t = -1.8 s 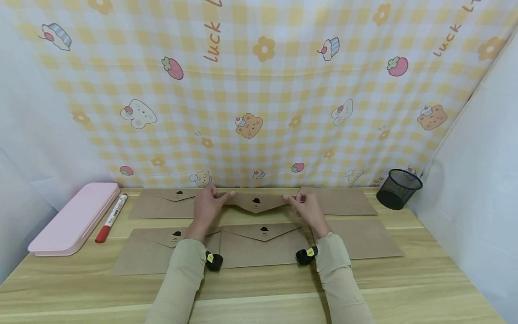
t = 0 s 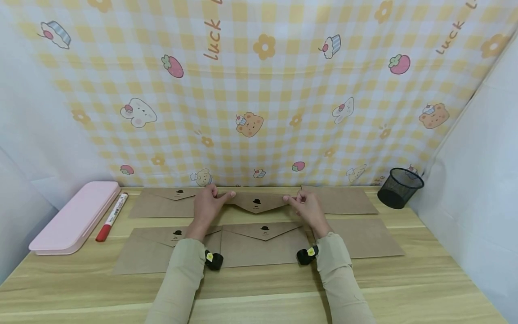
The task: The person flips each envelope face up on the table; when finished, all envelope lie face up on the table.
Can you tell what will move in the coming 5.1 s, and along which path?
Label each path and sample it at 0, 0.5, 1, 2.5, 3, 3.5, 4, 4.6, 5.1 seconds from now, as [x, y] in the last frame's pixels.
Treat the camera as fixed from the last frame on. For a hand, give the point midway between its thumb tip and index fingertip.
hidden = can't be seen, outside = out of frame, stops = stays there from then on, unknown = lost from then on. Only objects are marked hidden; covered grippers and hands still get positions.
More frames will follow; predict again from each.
right hand: [289, 203] [289, 204] [289, 204] [289, 203] [289, 203] [289, 199] [290, 195] stops

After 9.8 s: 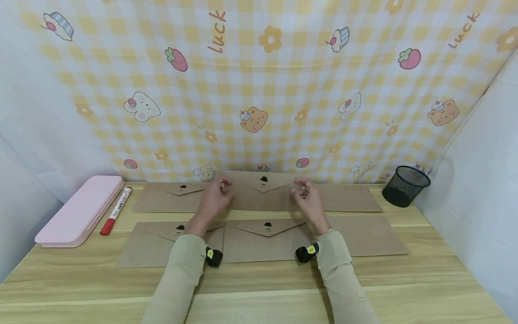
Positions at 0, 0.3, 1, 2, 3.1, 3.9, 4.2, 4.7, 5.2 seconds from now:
brown paper envelope: [261, 191] [263, 187] [266, 195] [269, 202] stops
left hand: [228, 189] [232, 195] [236, 202] [277, 198] [334, 248] [328, 226] [326, 229] [328, 235] [335, 235]
right hand: [290, 186] [285, 191] [280, 202] [359, 206] [381, 243] [402, 235] [406, 239] [409, 237] [412, 233]

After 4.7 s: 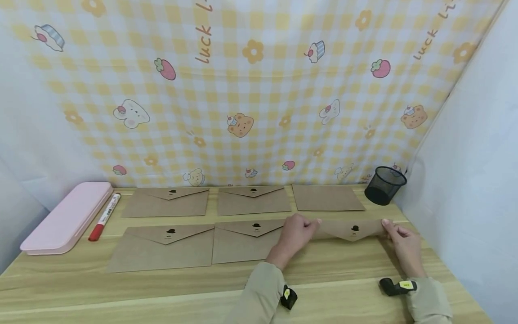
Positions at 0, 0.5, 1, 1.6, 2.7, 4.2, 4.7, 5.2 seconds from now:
left hand: [312, 232] [318, 232] [320, 232] [318, 230] [328, 250] [326, 254] [327, 253] [318, 231]
right hand: [387, 232] [389, 228] [389, 226] [389, 225] [377, 223] [376, 225] [383, 223] [403, 224]

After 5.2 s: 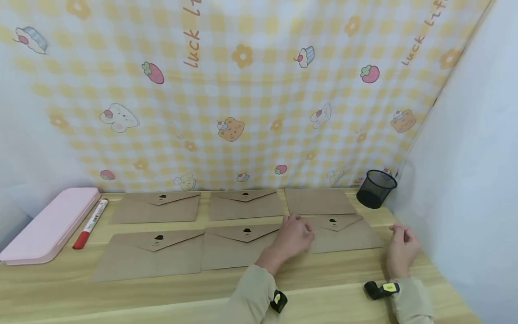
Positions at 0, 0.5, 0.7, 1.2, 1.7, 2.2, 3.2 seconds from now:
left hand: [310, 235] [293, 208] [290, 203] [288, 212] [292, 201] [289, 195] [285, 189]
right hand: [394, 227] [348, 202] [332, 201] [328, 206] [335, 201] [350, 196] [345, 188]

